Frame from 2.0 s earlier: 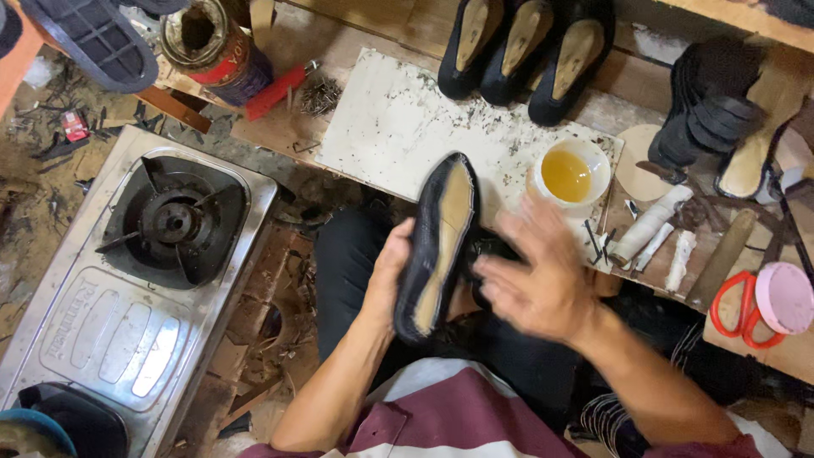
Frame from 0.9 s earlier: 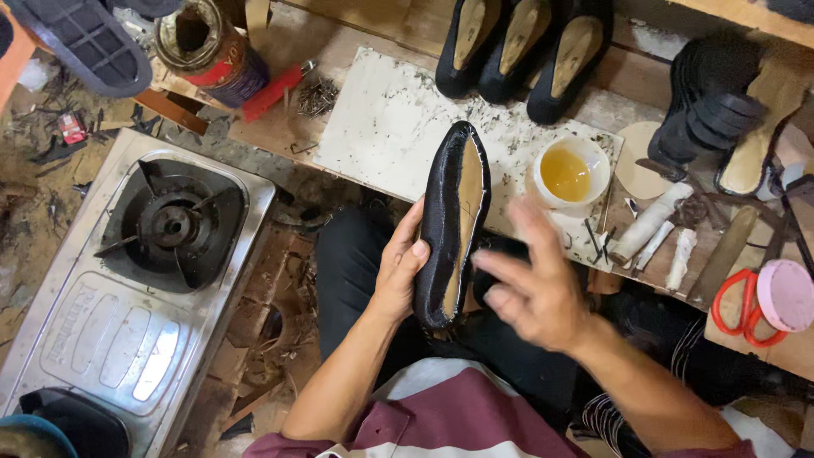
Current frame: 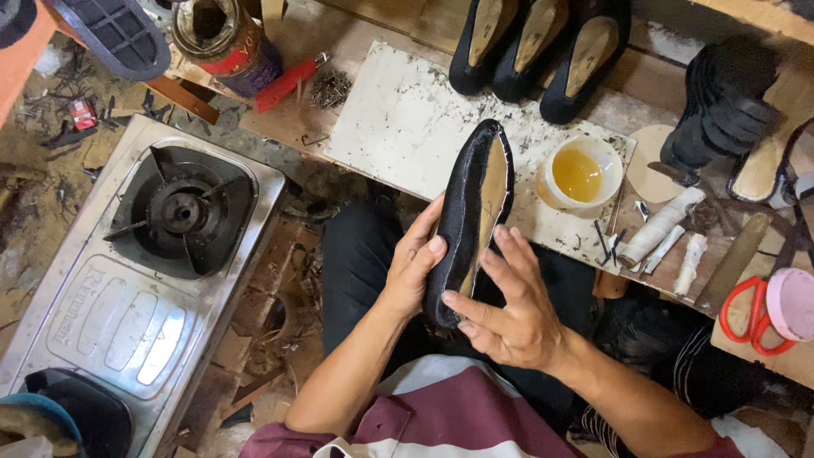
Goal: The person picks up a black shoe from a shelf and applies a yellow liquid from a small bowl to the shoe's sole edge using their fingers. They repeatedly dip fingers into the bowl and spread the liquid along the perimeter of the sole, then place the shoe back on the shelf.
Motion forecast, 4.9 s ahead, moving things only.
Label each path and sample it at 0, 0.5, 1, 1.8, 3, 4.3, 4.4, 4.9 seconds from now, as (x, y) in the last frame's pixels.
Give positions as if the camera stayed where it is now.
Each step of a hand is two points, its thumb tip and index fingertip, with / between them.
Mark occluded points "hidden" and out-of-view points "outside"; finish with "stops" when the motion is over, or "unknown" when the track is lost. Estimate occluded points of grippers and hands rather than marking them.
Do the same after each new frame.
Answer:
black shoe with tan underside: (471, 224) (470, 225) (462, 235) (483, 254) (459, 235) (478, 219) (478, 220) (481, 228)
left hand: (442, 241)/(450, 193) (444, 234)/(452, 194) (433, 247)/(445, 203) (455, 274)/(467, 223) (434, 241)/(446, 203) (450, 224)/(462, 190) (450, 223)/(463, 190) (455, 226)/(471, 202)
right hand: (465, 316)/(448, 295) (467, 320)/(452, 299) (555, 213)/(577, 183) (506, 256)/(496, 231) (541, 226)/(542, 207) (478, 297)/(464, 262) (470, 308)/(456, 277) (468, 317)/(448, 293)

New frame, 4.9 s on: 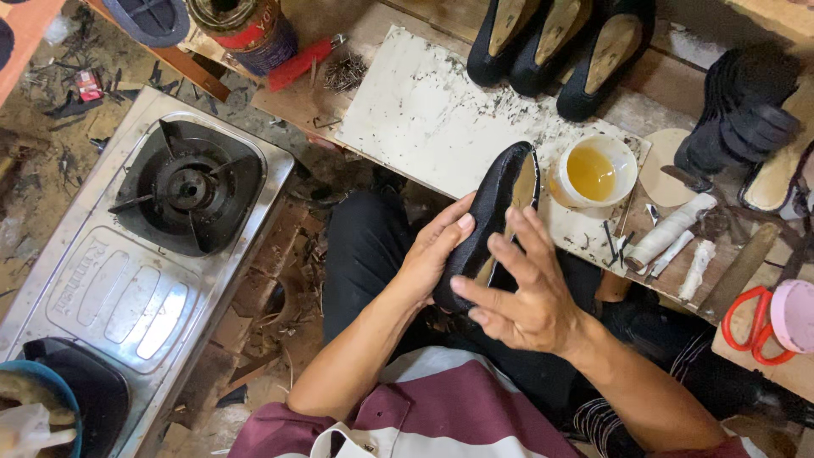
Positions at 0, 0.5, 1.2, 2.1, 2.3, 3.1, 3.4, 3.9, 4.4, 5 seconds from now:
black shoe with tan underside: (491, 224) (489, 234) (472, 212) (481, 222) (485, 223) (441, 266) (441, 255) (464, 254) (475, 259) (477, 262)
left hand: (466, 220)/(483, 197) (466, 219)/(494, 204) (444, 199)/(466, 176) (457, 220)/(469, 192) (457, 227)/(468, 190) (380, 227)/(467, 239) (400, 228)/(460, 227) (437, 239)/(464, 204) (450, 248)/(477, 206) (454, 251)/(477, 213)
right hand: (476, 311)/(456, 286) (471, 318)/(455, 297) (476, 330)/(467, 278) (476, 314)/(464, 281) (479, 312)/(467, 281) (537, 260)/(569, 197) (555, 201)/(587, 165) (565, 223)/(552, 216) (536, 221)/(533, 190) (536, 219)/(535, 197)

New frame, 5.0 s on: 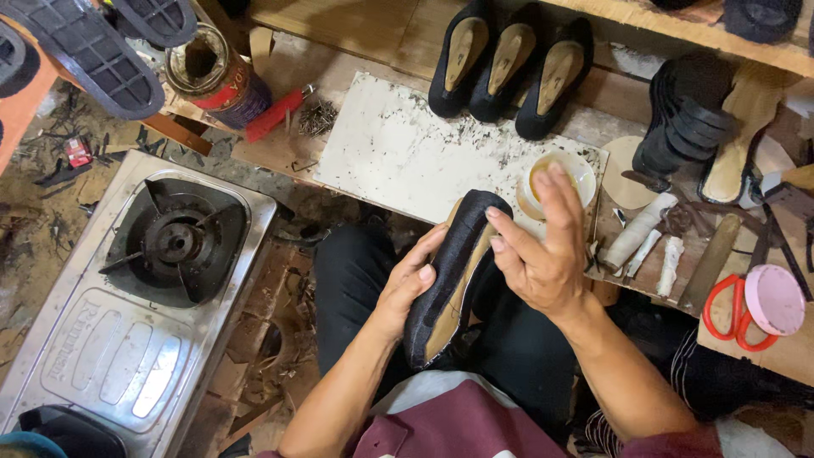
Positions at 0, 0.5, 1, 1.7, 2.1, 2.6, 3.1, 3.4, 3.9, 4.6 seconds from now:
black shoe with tan underside: (454, 277) (437, 276) (441, 276) (454, 271) (456, 273) (454, 274) (439, 270) (438, 272) (453, 267) (451, 269)
left hand: (429, 270)/(449, 232) (406, 256)/(447, 222) (406, 262)/(451, 226) (424, 266)/(454, 221) (429, 261)/(453, 224) (431, 255)/(451, 225) (412, 246)/(435, 221) (408, 255)/(438, 216) (418, 264)/(441, 217) (420, 267)/(442, 221)
right hand: (500, 231)/(496, 211) (530, 201)/(539, 181) (524, 210)/(543, 188) (499, 237)/(489, 199) (494, 236)/(480, 210) (477, 251)/(468, 228) (504, 238)/(507, 217) (531, 220)/(549, 190) (467, 302)/(459, 261) (474, 257)/(463, 229)

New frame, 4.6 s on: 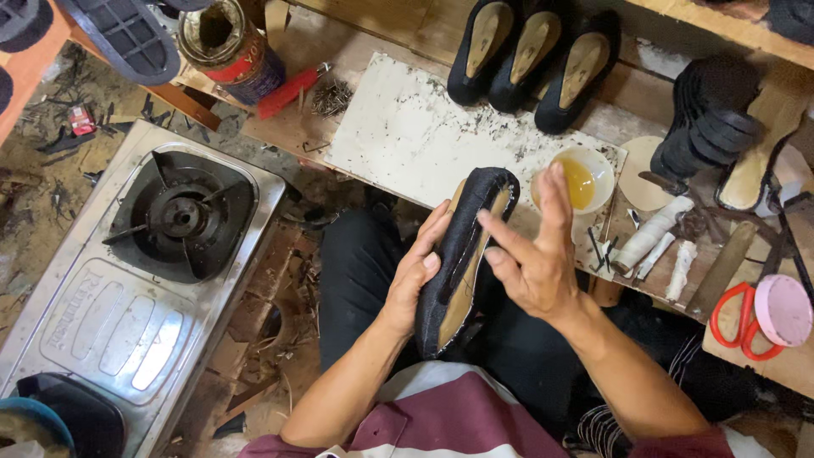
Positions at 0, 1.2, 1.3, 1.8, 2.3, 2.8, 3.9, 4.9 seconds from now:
black shoe with tan underside: (463, 262) (436, 250) (437, 245) (450, 241) (447, 242) (447, 244) (398, 177) (418, 202)
left hand: (432, 259)/(455, 213) (399, 244)/(432, 197) (401, 235)/(433, 190) (416, 235)/(438, 190) (416, 229)/(441, 190) (419, 226)/(451, 193) (364, 170)/(390, 149) (383, 193)/(412, 173)
right hand: (487, 252)/(478, 222) (554, 199)/(575, 183) (563, 201)/(569, 209) (448, 298)/(438, 249) (446, 299)/(431, 276) (440, 303)/(425, 278) unknown

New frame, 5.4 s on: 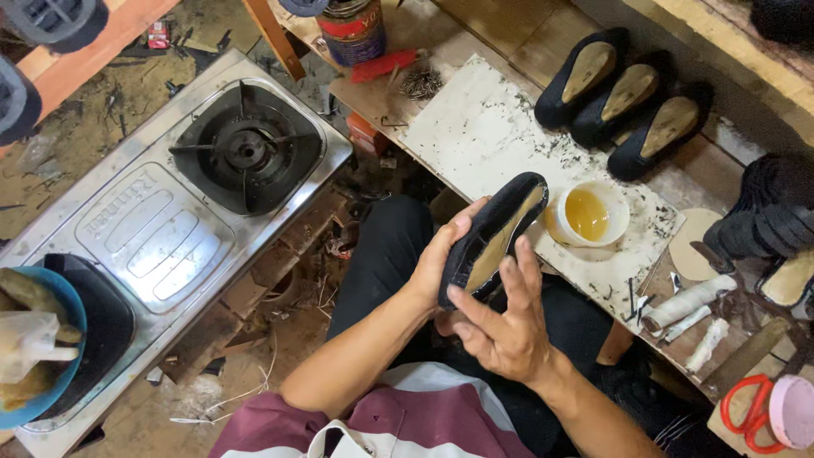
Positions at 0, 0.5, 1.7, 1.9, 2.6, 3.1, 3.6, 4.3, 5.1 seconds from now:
black shoe with tan underside: (492, 240) (496, 248) (502, 261) (500, 261) (488, 258) (492, 256) (495, 256) (498, 255) (496, 264)
left hand: (463, 218)/(497, 198) (474, 228)/(511, 205) (479, 247)/(503, 213) (479, 248)/(503, 213) (464, 236)/(495, 216) (467, 223)/(508, 223) (468, 219)/(508, 221) (475, 218)/(512, 220) (481, 229)/(514, 244)
right hand: (459, 318)/(453, 286) (479, 307)/(466, 281) (500, 286)/(498, 265) (497, 294)/(492, 273) (551, 268)/(555, 251) (586, 236)/(597, 240) (566, 241)/(588, 223) (498, 313)/(491, 281) (477, 319)/(464, 301)

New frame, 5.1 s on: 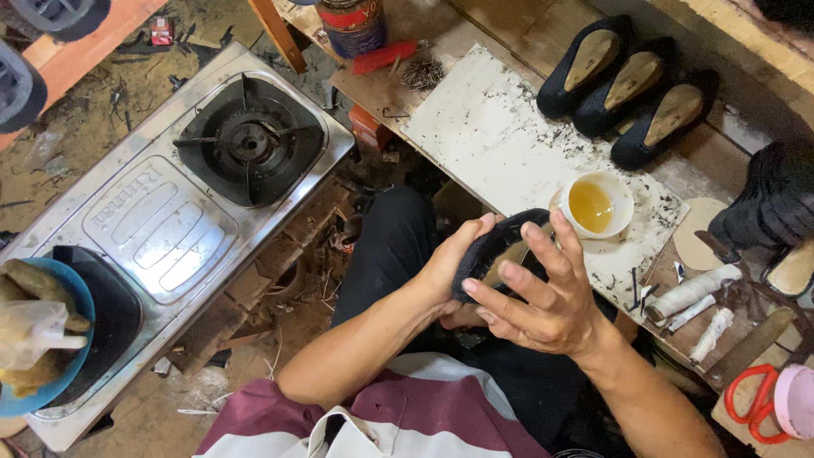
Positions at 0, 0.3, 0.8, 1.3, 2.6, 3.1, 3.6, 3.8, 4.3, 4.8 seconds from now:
black shoe with tan underside: (499, 253) (500, 254) (503, 251) (492, 260) (439, 241) (471, 274) (458, 246) (455, 258) (484, 275) (487, 257)
left hand: (483, 219)/(516, 233) (485, 217)/(521, 232) (484, 232)/(507, 205) (470, 226)/(515, 218) (414, 206)/(453, 216) (455, 238)/(495, 237) (433, 223)/(473, 235) (431, 229)/(462, 226) (458, 252)/(499, 245) (462, 231)/(495, 224)
right hand: (479, 307)/(466, 288) (478, 312)/(464, 300) (483, 325)/(473, 306) (510, 310)/(519, 256) (552, 243)/(587, 210) (564, 273)/(552, 237) (547, 246)/(558, 224) (557, 243)/(588, 211) (571, 268)/(549, 243) (501, 303)/(502, 264)

